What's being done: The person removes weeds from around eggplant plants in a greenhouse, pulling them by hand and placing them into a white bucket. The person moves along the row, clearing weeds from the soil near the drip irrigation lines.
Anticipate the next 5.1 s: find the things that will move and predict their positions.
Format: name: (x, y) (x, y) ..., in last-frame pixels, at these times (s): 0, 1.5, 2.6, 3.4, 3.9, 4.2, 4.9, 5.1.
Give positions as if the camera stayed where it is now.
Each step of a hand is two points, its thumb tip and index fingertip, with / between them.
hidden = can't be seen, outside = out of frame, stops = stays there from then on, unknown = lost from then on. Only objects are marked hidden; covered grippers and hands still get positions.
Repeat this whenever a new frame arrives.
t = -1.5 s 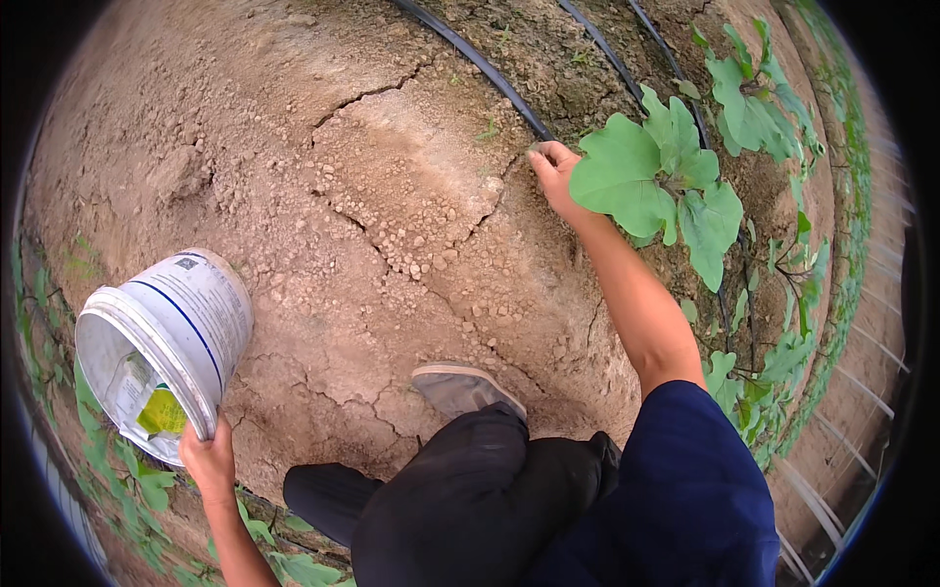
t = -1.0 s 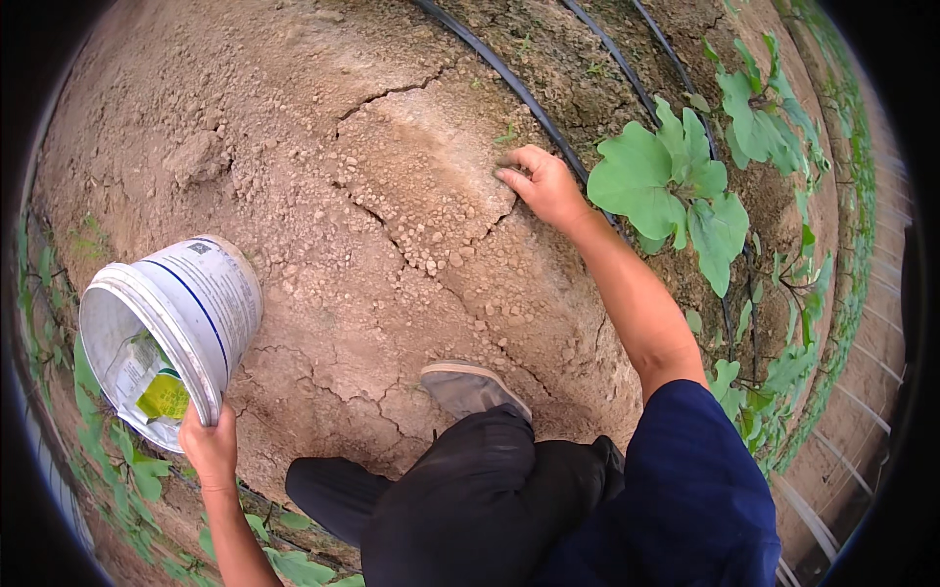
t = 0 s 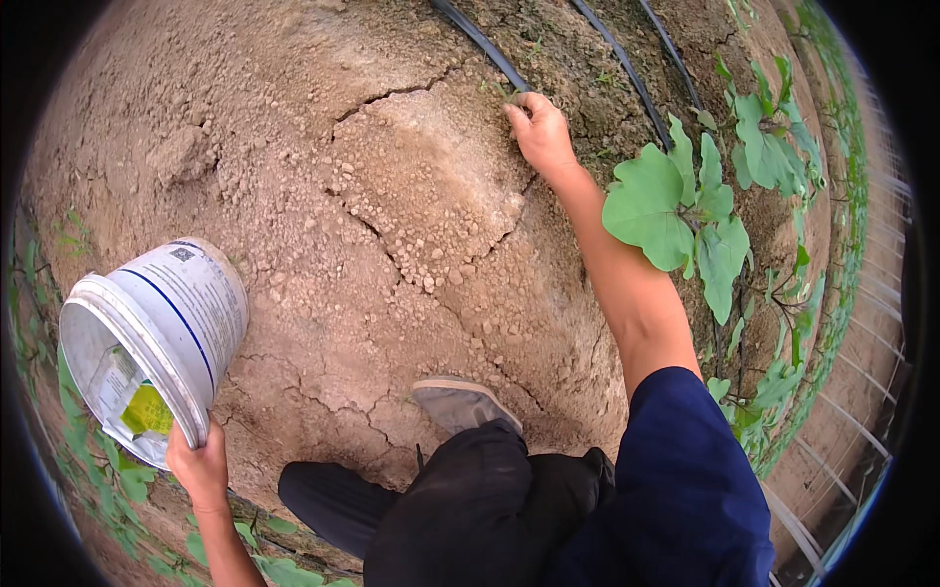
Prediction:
small bunch of weed sprigs: (513, 98) (519, 24) (551, 26) (601, 77) (607, 70) (600, 136) (593, 156) (602, 154)
left hand: (204, 420)/(192, 413) (208, 433)/(201, 422) (321, 179)/(282, 150) (320, 177)/(283, 148) (326, 174)/(287, 144) (320, 174)/(285, 144) stops
right hand: (504, 109)/(510, 104) (509, 29)/(517, 30) (551, 33)/(556, 29) (608, 95)/(606, 85) (606, 86)/(606, 84) (606, 152)/(609, 148) (603, 169)/(605, 166) (599, 168)/(606, 165)

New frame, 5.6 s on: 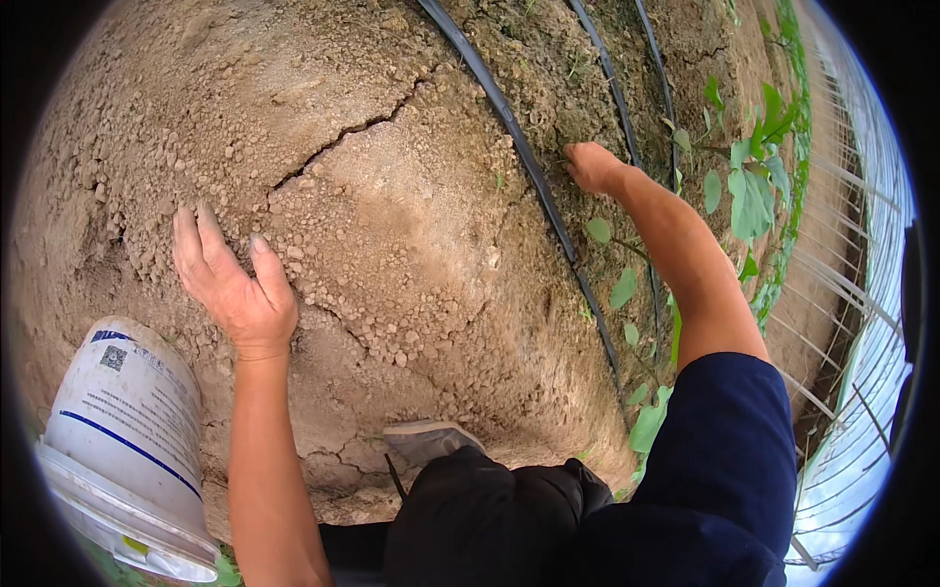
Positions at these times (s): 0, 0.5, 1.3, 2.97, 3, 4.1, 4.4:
small bunch of weed sprigs: (567, 153) (506, 237) (310, 510) hidden hidden hidden hidden
long-bladed grass weed: hidden hidden hidden (289, 543) (289, 543) (285, 532) (262, 534)
thin green weed sprig: hidden hidden hidden (281, 547) (281, 547) (281, 540) (271, 530)
left hand: (254, 239)/(199, 204) (269, 246)/(212, 204) (350, 531)/(349, 528) (353, 556)/(351, 554) (355, 556)/(351, 554) (283, 529)/(279, 528) (274, 520)/(269, 518)
right hand: (564, 172)/(568, 164) (562, 181)/(562, 175) (299, 512)/(307, 514) (322, 534)/(318, 533) (322, 535)/(318, 534) (284, 529)/(280, 527) (263, 531)/(259, 530)

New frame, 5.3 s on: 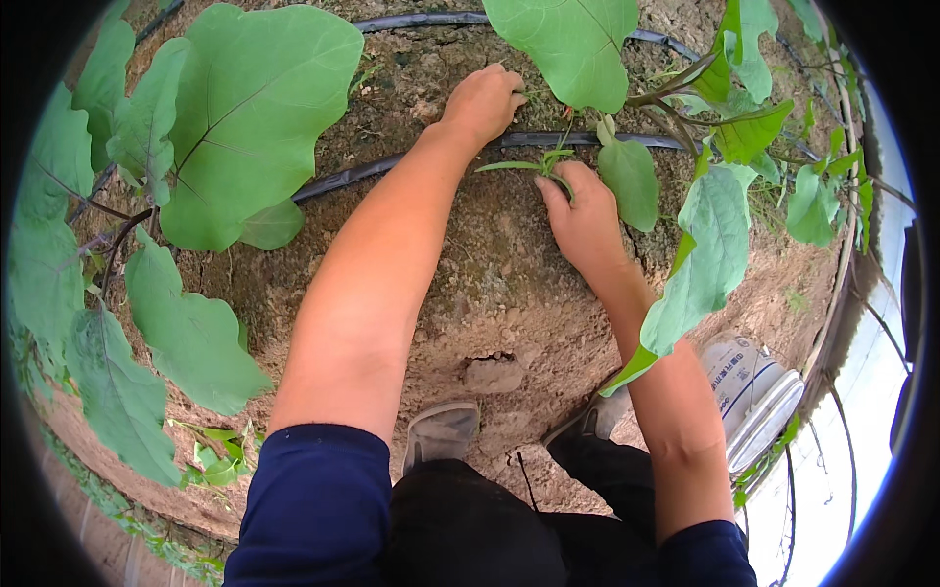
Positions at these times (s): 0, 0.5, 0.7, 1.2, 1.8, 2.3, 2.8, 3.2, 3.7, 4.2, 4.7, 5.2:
long-bladed grass weed: (538, 164) (516, 438) (516, 438) (516, 438) (516, 438) (516, 438) (516, 438) (516, 438) (516, 438) (516, 438) (516, 438) hidden
small bunch of grassy weeds: (361, 76) (361, 76) (361, 76) (361, 76) (361, 76) (361, 76) (361, 76) (361, 76) (361, 76) (360, 69) (370, 45) (356, 2)
left hand: (522, 100)/(518, 89) (538, 75)/(538, 58) (553, 78)/(549, 67) (552, 120)/(561, 117) (513, 88)/(496, 84) (506, 39)/(508, 37) (535, 38)/(537, 37) (539, 41)/(543, 39) (441, 125)/(442, 104) (357, 77)/(349, 75) (364, 60)/(359, 55) (353, 16)/(347, 13)
right hand: (546, 185)/(555, 180) (556, 369)/(566, 358) (557, 347)/(562, 345) (555, 346)/(562, 343) (579, 338)/(581, 334) (571, 315)/(566, 289) stops

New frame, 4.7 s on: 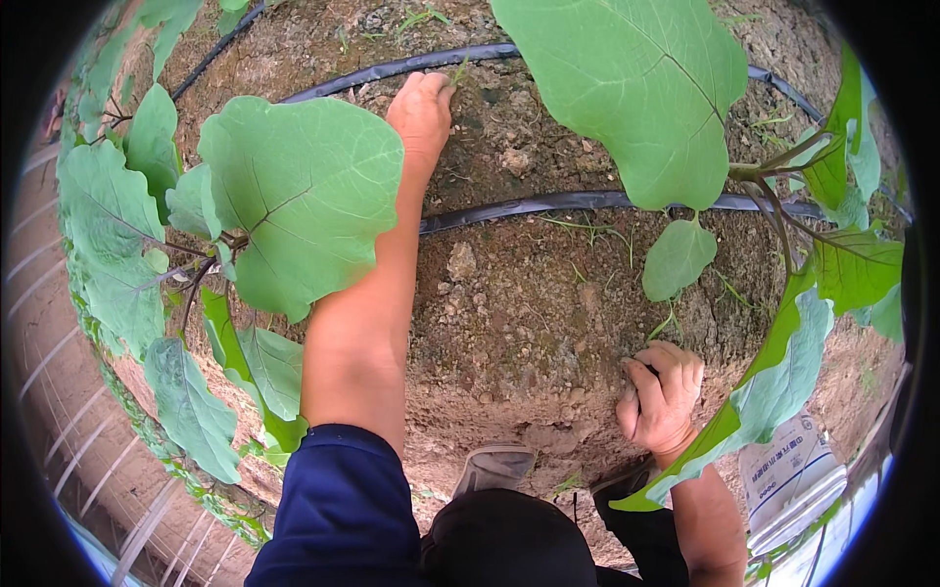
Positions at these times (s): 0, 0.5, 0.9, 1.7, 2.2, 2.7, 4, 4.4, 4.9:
small bunch of grassy weeds: (457, 73) (438, 23) (433, 22) (443, 18) (395, 23) (412, 9) (425, 14) (379, 37) (417, 26)
left hand: (452, 89)/(446, 83) (436, 39)/(430, 35) (425, 31)/(414, 27) (447, 21)/(438, 16) (412, 23)/(404, 27) (417, 20)/(407, 17) (428, 34)/(420, 33) (389, 57)/(383, 58) (407, 41)/(399, 37)

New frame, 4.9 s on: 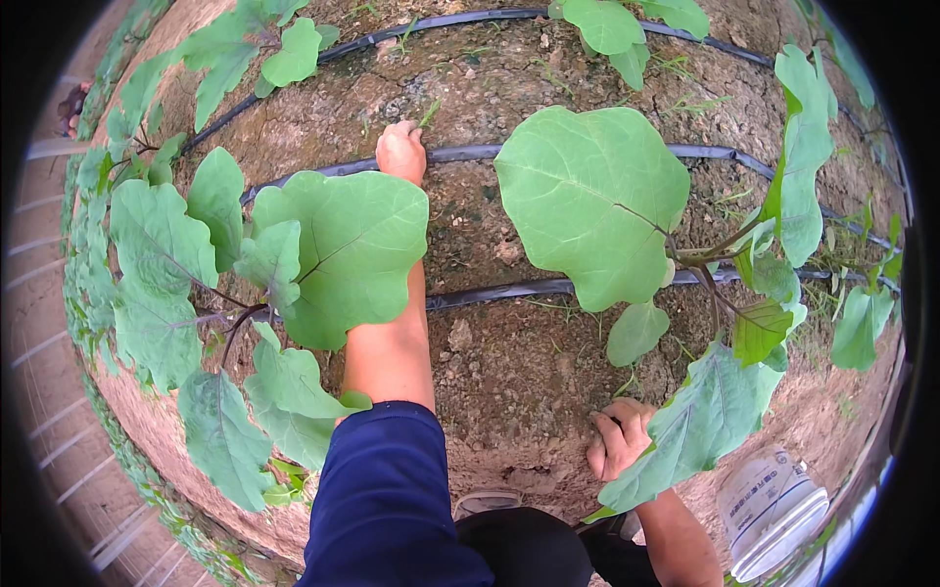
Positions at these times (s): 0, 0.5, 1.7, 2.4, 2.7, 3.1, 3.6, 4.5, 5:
small bunch of grassy weeds: (426, 116) (382, 111) (390, 114) (359, 126) (379, 123) (328, 124) (354, 143) (405, 156) hidden
left hand: (417, 129)/(410, 124) (386, 129)/(376, 128) (383, 131)/(375, 132) (353, 138)/(350, 135) (372, 133)/(363, 129) (327, 139)/(326, 139) (343, 152)/(340, 150) (413, 183)/(420, 185) (433, 266)/(423, 239)
right hand: (598, 446)/(601, 421) (604, 443)/(599, 419) (602, 442)/(598, 420) (595, 444)/(595, 419) (602, 447)/(601, 423) (588, 430)/(589, 410) (597, 439)/(599, 415) (600, 441)/(597, 415) (603, 430)/(602, 414)

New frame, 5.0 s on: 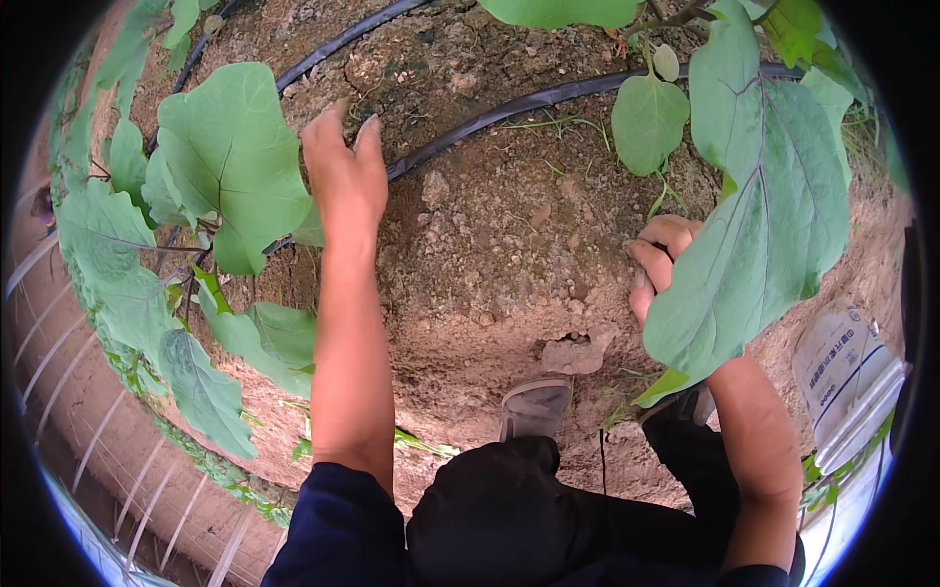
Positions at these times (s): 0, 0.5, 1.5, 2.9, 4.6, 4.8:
left hand: (380, 126)/(360, 103) (356, 110)/(353, 97) (330, 129)/(321, 120) (339, 188)/(334, 183) (506, 182)/(490, 179) (586, 152)/(564, 146)

